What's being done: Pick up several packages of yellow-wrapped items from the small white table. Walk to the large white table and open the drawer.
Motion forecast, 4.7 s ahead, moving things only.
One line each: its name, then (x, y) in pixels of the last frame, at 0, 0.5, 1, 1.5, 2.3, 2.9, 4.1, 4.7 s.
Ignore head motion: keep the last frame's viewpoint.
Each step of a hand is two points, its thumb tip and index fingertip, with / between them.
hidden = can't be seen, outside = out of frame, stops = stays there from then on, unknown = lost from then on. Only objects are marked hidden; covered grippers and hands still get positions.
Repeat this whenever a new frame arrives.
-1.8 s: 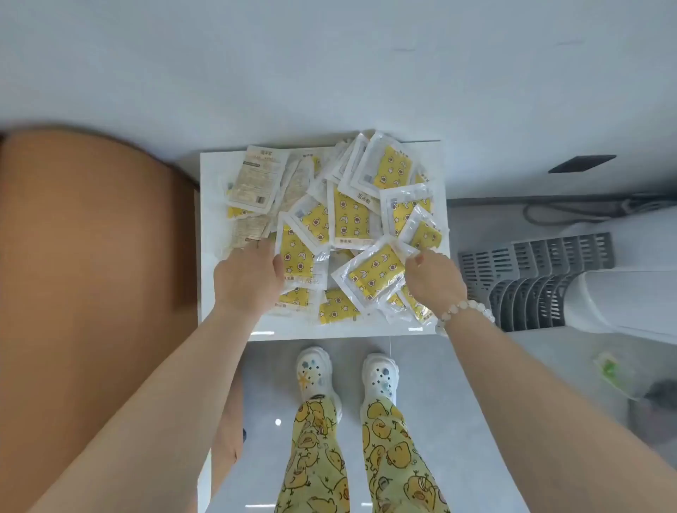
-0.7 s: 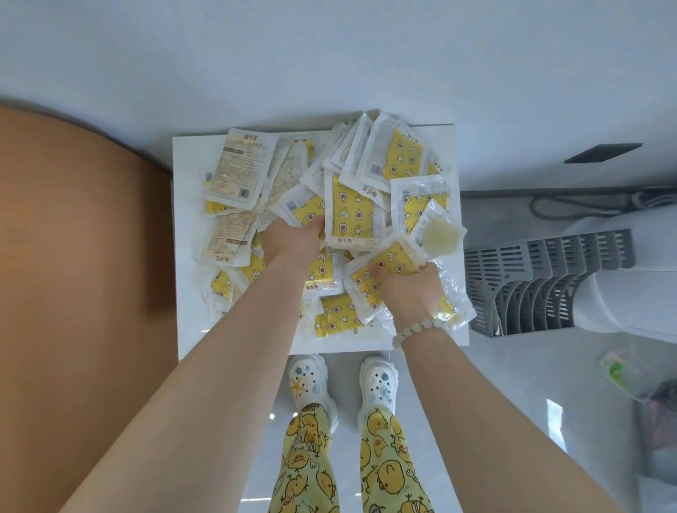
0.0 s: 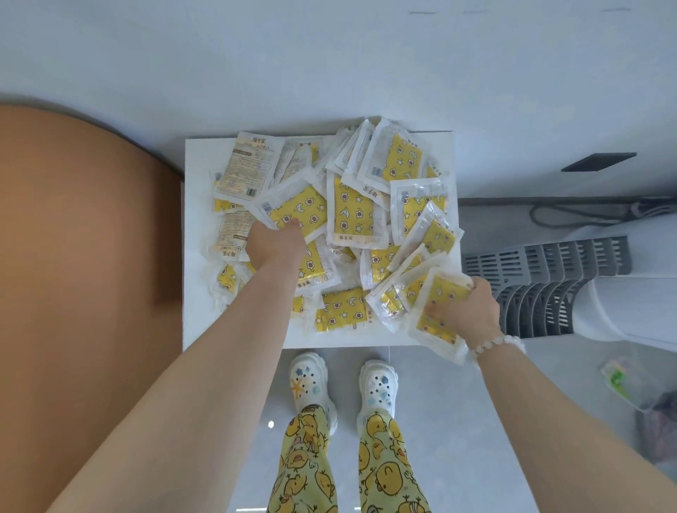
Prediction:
bunch of yellow patterned packets: (303, 222) (300, 228) (299, 228) (307, 239) (384, 250) outside hidden hidden
bunch of yellow patterned packets: (442, 310) (435, 316) (429, 315) (424, 320) (617, 377) hidden hidden hidden
left hand: (293, 214)/(270, 225) (291, 220)/(274, 229) (288, 217)/(268, 224) (303, 228)/(280, 229) (397, 239)/(348, 207) outside unknown
right hand: (427, 302)/(467, 277) (417, 311)/(456, 299) (410, 304)/(458, 279) (410, 303)/(435, 314) (590, 300)/(602, 333) outside unknown

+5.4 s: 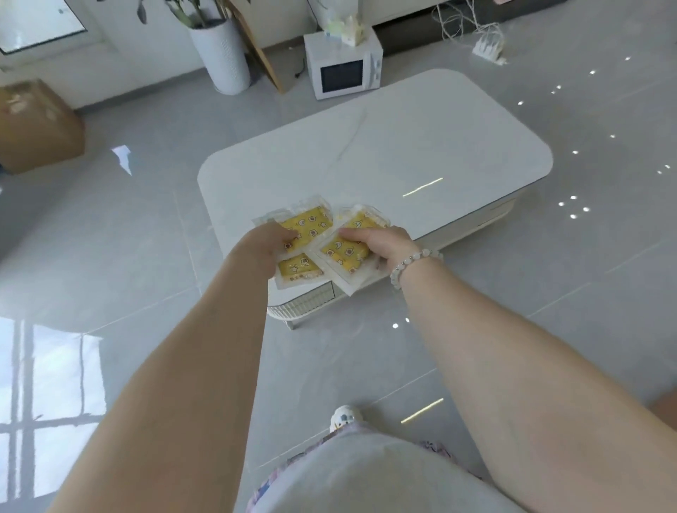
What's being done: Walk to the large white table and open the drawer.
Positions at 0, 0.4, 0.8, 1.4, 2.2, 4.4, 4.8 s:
bunch of yellow patterned packets: (303, 238) (377, 199) (435, 162) (400, 208) (394, 230) stops
bunch of yellow patterned packets: (351, 244) (419, 210) (475, 160) (446, 201) (416, 212) stops
white drawer with wood-grain bottom: (432, 244) (432, 244) (432, 244) hidden hidden hidden (436, 282)
left hand: (296, 235)/(295, 235) (372, 202)/(373, 194) (431, 161)/(426, 161) (398, 206)/(390, 210) (389, 231)/(385, 226) stops
right hand: (337, 229)/(354, 235) (404, 195)/(416, 210) (463, 146)/(467, 165) (435, 197)/(444, 202) (408, 209)/(428, 203) unknown

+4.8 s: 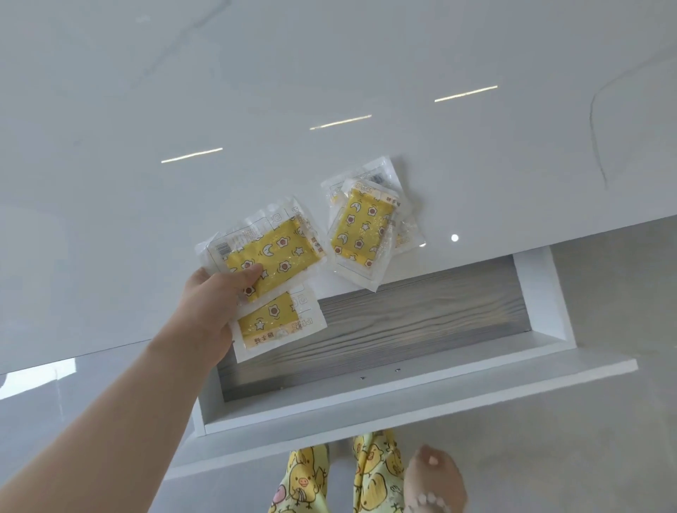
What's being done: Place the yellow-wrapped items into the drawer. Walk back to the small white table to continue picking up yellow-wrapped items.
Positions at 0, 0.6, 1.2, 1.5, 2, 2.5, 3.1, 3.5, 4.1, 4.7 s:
bunch of yellow patterned packets: (271, 273) (232, 282) (235, 324) (276, 385) (266, 352) (287, 343) (277, 354) (277, 354) (277, 354) hidden
bunch of yellow patterned packets: (365, 224) (358, 225) (357, 291) (364, 380) (317, 346) (333, 344) (310, 348) (317, 367) (317, 367) hidden
left hand: (265, 270)/(258, 253) (223, 277)/(215, 261) (225, 319)/(215, 308) (264, 381)/(259, 370) (260, 346)/(252, 343) (272, 342)/(260, 335) (233, 366)/(231, 362) unknown
right hand: (438, 434)/(426, 441) (338, 206)/(406, 194) (337, 265)/(365, 266) (344, 354)/(369, 364) (298, 338)/(321, 331) (310, 338)/(349, 326) (288, 351)/(312, 341) unknown

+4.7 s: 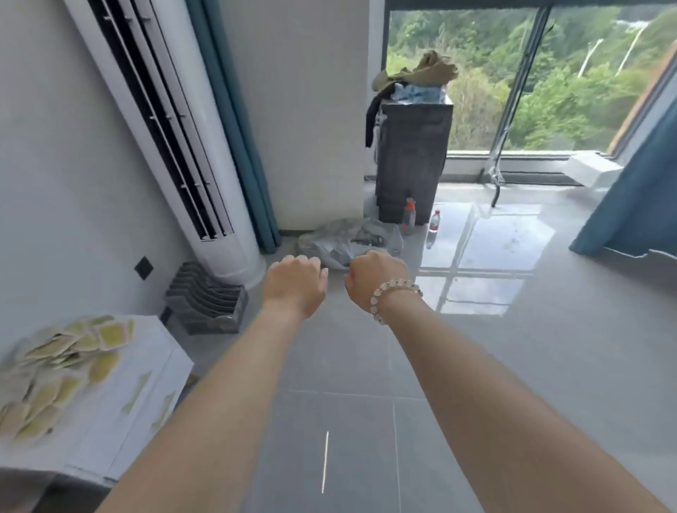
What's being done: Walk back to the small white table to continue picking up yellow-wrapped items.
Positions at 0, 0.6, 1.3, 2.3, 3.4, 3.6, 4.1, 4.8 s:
bunch of packets with printed white backs: hidden hidden hidden outside (50, 395) (53, 398) (55, 394) (59, 386)
left hand: (324, 263)/(310, 268) (177, 260)/(169, 273) (89, 267)/(84, 285) outside (74, 371)/(36, 392) (76, 375)/(41, 394) (69, 380)/(50, 384) (70, 383)/(38, 383)
right hand: (347, 264)/(354, 267) (200, 251)/(213, 255) (109, 254)/(119, 258) outside (95, 359)/(113, 327) (98, 356)/(113, 326) (105, 344)/(107, 328) (95, 354)/(114, 329)

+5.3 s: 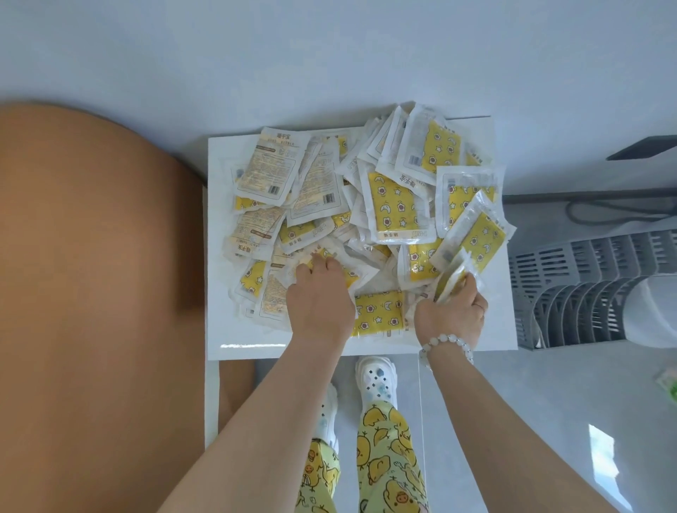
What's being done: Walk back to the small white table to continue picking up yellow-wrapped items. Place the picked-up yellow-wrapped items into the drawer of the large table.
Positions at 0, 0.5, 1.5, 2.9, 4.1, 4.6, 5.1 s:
bunch of packets with printed white backs: (328, 271) (365, 305) (360, 253) hidden hidden hidden hidden
bunch of packets with printed white backs: (455, 279) (444, 277) (578, 338) hidden hidden hidden hidden
left hand: (336, 287)/(328, 250) (355, 317)/(365, 278) (378, 260)/(375, 271) unknown
right hand: (432, 300)/(474, 271) (400, 288)/(467, 277) (557, 346)/(557, 345) unknown

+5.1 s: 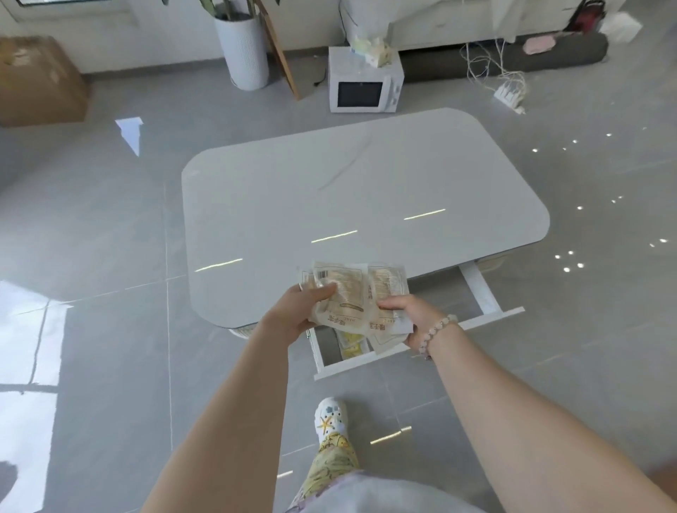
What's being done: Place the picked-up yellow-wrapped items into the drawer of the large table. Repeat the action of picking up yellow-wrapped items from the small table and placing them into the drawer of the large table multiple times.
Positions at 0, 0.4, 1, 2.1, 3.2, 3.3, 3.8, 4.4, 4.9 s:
bunch of packets with printed white backs: (341, 297) (381, 299) (380, 319) (371, 322) hidden hidden hidden hidden hidden
bunch of packets with printed white backs: (387, 303) (419, 308) (402, 311) (389, 310) hidden hidden hidden hidden hidden
left hand: (337, 287)/(338, 289) (381, 291)/(378, 294) (377, 308)/(367, 317) (360, 329)/(351, 330) outside outside unknown
right hand: (375, 306)/(368, 306) (407, 310)/(403, 307) (394, 310)/(401, 314) (395, 314)/(399, 312) outside outside unknown

